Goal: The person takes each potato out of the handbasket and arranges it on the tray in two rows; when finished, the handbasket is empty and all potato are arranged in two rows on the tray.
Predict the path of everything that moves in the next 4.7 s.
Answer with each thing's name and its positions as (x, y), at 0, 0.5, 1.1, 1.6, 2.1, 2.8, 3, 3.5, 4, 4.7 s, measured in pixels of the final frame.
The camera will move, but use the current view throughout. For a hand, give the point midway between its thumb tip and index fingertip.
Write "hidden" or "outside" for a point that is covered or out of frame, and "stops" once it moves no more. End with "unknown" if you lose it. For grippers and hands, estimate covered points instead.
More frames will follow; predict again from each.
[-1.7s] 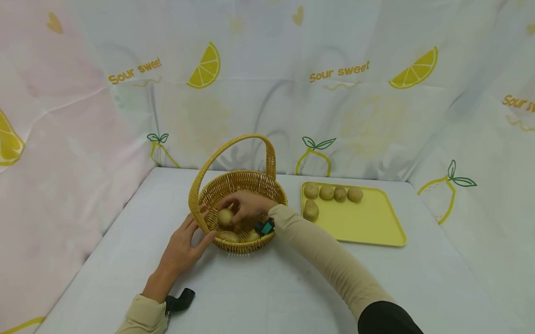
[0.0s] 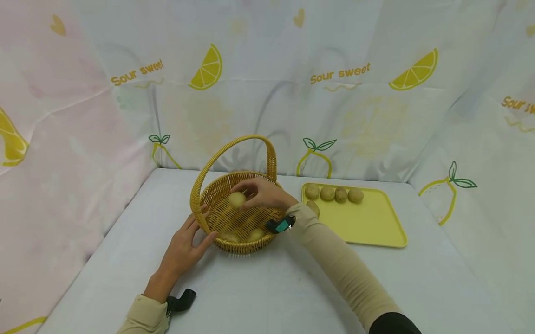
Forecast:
small tan potato: (237, 199) (248, 196) (262, 193) (272, 192) (283, 192) (302, 193) (306, 194) (316, 198) (325, 201) (328, 207)
right hand: (231, 201) (241, 198) (256, 195) (266, 192) (279, 193) (298, 195) (302, 195) (312, 199) (320, 200) (324, 205)

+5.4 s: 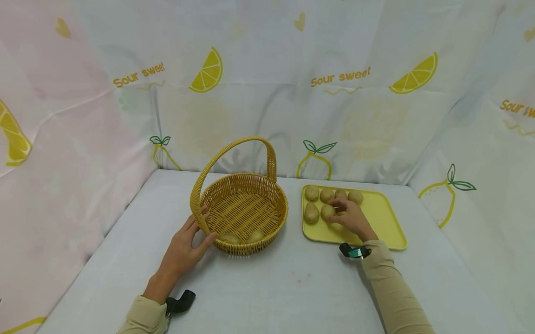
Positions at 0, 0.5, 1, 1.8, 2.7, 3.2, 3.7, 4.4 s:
right hand: (324, 211) (324, 212) (325, 207) (293, 193) (253, 198) (242, 206) (239, 224) (239, 230)

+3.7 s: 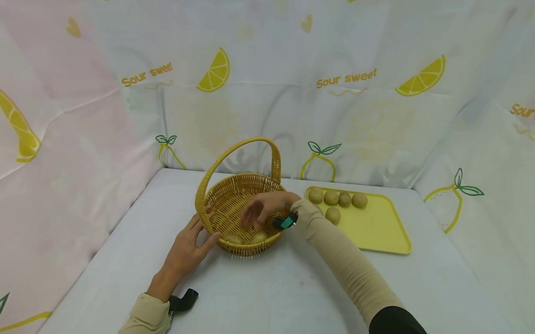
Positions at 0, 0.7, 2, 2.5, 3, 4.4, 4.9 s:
small tan potato: (259, 238) (250, 232) (247, 209) (252, 203) (255, 201) (280, 198) (288, 198)
right hand: (243, 224) (243, 230) (240, 213) (243, 206) (247, 204) (272, 200) (280, 200)

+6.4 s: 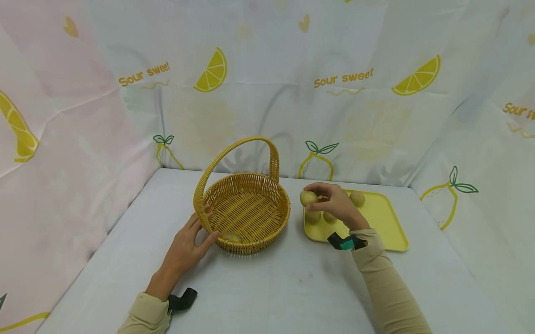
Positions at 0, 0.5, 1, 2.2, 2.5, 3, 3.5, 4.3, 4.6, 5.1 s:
small tan potato: (308, 199) (321, 197) (333, 203) (348, 210) stops
right hand: (300, 199) (314, 198) (325, 203) (341, 208) (341, 211) (339, 212) (340, 212) (343, 207) (341, 200) (300, 189)

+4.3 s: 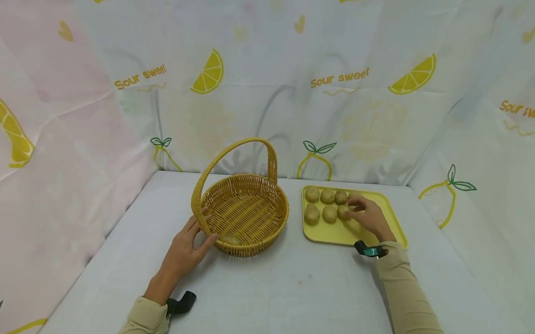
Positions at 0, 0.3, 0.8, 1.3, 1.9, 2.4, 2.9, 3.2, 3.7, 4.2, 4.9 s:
oval tan potato: (229, 240) (229, 240) (229, 240) (229, 240) (229, 240) (229, 240) (229, 240) (229, 240) (229, 239) (227, 235) (226, 216)
right hand: (342, 207) (339, 200) (298, 189) (261, 192) (236, 205) (225, 215) (220, 218) (219, 231) (222, 242) (219, 236) (218, 215)

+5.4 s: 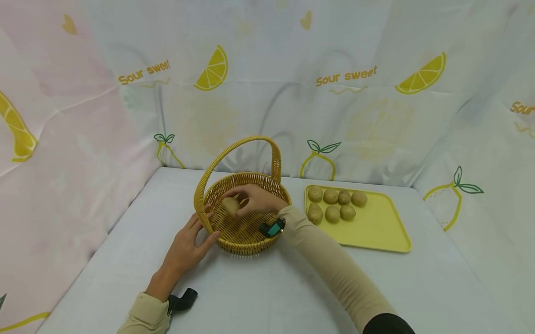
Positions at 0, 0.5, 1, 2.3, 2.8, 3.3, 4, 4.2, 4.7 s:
oval tan potato: (232, 207) (235, 205) (240, 202) (255, 196) (265, 195) (272, 195) (284, 197) (288, 198) (298, 200)
right hand: (223, 207) (226, 206) (230, 204) (247, 198) (257, 196) (265, 195) (277, 198) (281, 199) (291, 200)

